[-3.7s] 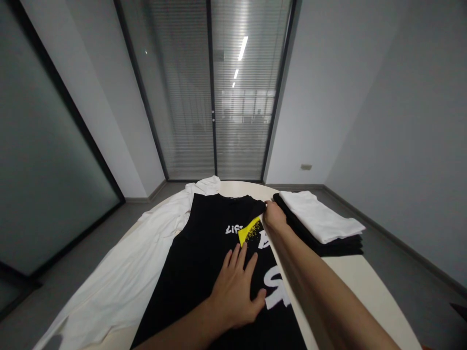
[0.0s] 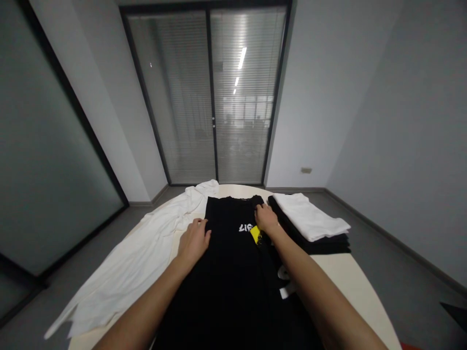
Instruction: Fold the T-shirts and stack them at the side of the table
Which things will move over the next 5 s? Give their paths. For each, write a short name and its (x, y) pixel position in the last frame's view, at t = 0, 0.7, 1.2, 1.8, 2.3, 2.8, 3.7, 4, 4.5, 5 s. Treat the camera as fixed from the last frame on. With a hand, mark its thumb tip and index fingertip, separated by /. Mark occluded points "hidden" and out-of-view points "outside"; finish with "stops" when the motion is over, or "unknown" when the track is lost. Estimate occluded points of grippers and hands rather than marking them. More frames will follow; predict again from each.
black printed T-shirt: (232, 264) (225, 265) (226, 267) (238, 268) (240, 268) (240, 270) (251, 275) (252, 274) (250, 264) (245, 253)
left hand: (209, 230)/(208, 222) (197, 229)/(196, 226) (207, 231)/(203, 228) (220, 248)/(225, 247) (215, 263)/(229, 268) (233, 267)/(245, 268) (236, 287)/(248, 264) (238, 289)/(246, 257) (237, 283)/(246, 257) (231, 261)/(233, 241)
right hand: (256, 211)/(257, 210) (225, 215)/(227, 212) (205, 210)/(212, 211) (224, 210)/(226, 207) (231, 212)/(232, 204) unknown

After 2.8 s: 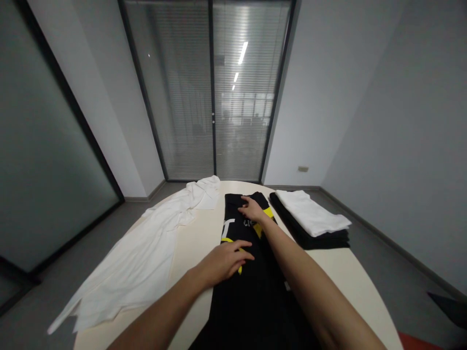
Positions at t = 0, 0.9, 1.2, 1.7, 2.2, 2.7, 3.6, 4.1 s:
black printed T-shirt: (250, 264) (258, 269) (259, 268) (256, 259) (250, 248) (250, 249) (255, 257) (252, 250)
left hand: (242, 262)/(254, 262) (246, 280)/(257, 259) (248, 282)/(254, 252) (246, 277)/(254, 252) (239, 256)/(240, 236) (238, 256)/(240, 236) (229, 232)/(232, 221) (229, 219)/(232, 208)

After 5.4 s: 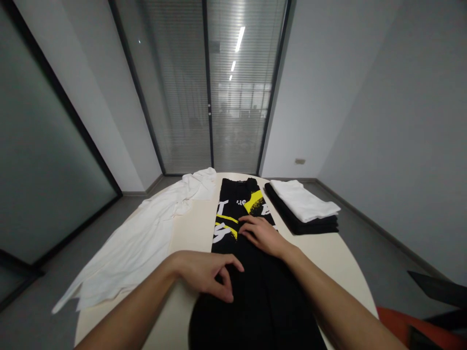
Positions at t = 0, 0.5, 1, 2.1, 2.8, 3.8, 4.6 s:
left hand: (232, 306)/(244, 278) (239, 328)/(252, 315) (252, 323)/(256, 319) (271, 318)/(279, 313) (271, 324)/(274, 324) (276, 336)/(276, 334) outside/(281, 345)
right hand: (245, 232)/(238, 233) (246, 235)/(238, 235) (243, 230)/(239, 232) (257, 226)/(247, 224) (257, 225)/(247, 222) (253, 223)/(247, 221) (256, 226)/(251, 224)

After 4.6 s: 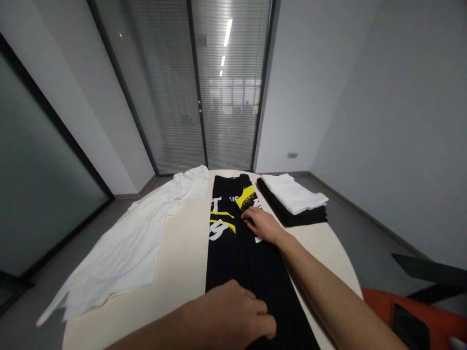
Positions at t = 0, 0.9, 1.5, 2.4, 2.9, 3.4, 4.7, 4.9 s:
black printed T-shirt: (242, 248) (239, 235) (238, 222) (238, 215) (238, 214) (237, 212) (234, 248) (234, 247)
left hand: (259, 343)/(270, 335) (243, 246)/(245, 246) (217, 214)/(232, 218) (224, 231)/(221, 214) (217, 226)/(221, 213) (222, 231)/(222, 215) (218, 235)/(217, 232) (215, 238)/(210, 237)
right hand: (247, 221)/(242, 220) (266, 256)/(239, 238) (242, 227)/(245, 222) (259, 214)/(257, 200) (257, 210)/(259, 196) (249, 221)/(247, 216) (243, 242)/(247, 244) (250, 236)/(249, 231)

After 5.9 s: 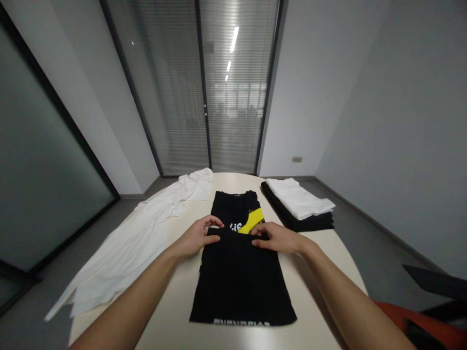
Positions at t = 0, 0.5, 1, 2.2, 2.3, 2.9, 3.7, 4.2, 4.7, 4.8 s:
black printed T-shirt: (239, 252) (239, 246) (239, 243) (240, 240) (240, 240) (240, 245) (238, 269) stops
left hand: (222, 238)/(222, 225) (218, 229)/(216, 216) (215, 222)/(211, 209) (231, 297)/(233, 281) (232, 298)/(238, 286) (227, 300)/(238, 304) (230, 244)/(237, 233) (226, 228)/(229, 219) (224, 226)/(226, 213) (226, 227)/(227, 214)
right hand: (253, 243)/(252, 241) (253, 228)/(249, 226) (253, 224)/(249, 216) (256, 222)/(253, 222) (256, 222)/(253, 222) (256, 220)/(253, 220) (253, 223)/(241, 218) (247, 219)/(245, 219) (235, 209)/(235, 208) (235, 207)/(235, 207)

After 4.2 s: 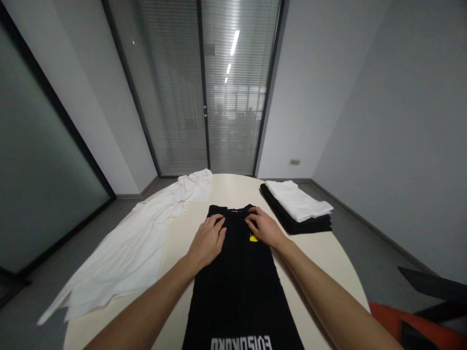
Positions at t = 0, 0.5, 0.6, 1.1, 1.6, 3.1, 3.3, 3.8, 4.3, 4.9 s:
left hand: (226, 230)/(229, 221) (224, 228)/(226, 215) (226, 229)/(227, 215) (226, 228)/(226, 219) (212, 207)/(210, 202) (224, 216)/(227, 217) (226, 219)/(228, 216) (211, 250)/(207, 243) (212, 250)/(210, 245) (216, 223)/(214, 218)
right hand: (247, 221)/(244, 221) (235, 211)/(235, 210) (235, 209)/(234, 209) (244, 205)/(244, 206) (252, 205)/(250, 205) (244, 209)/(243, 206) (245, 209)/(244, 204) (250, 235)/(257, 238) (263, 251)/(264, 245) (258, 220)/(257, 216)

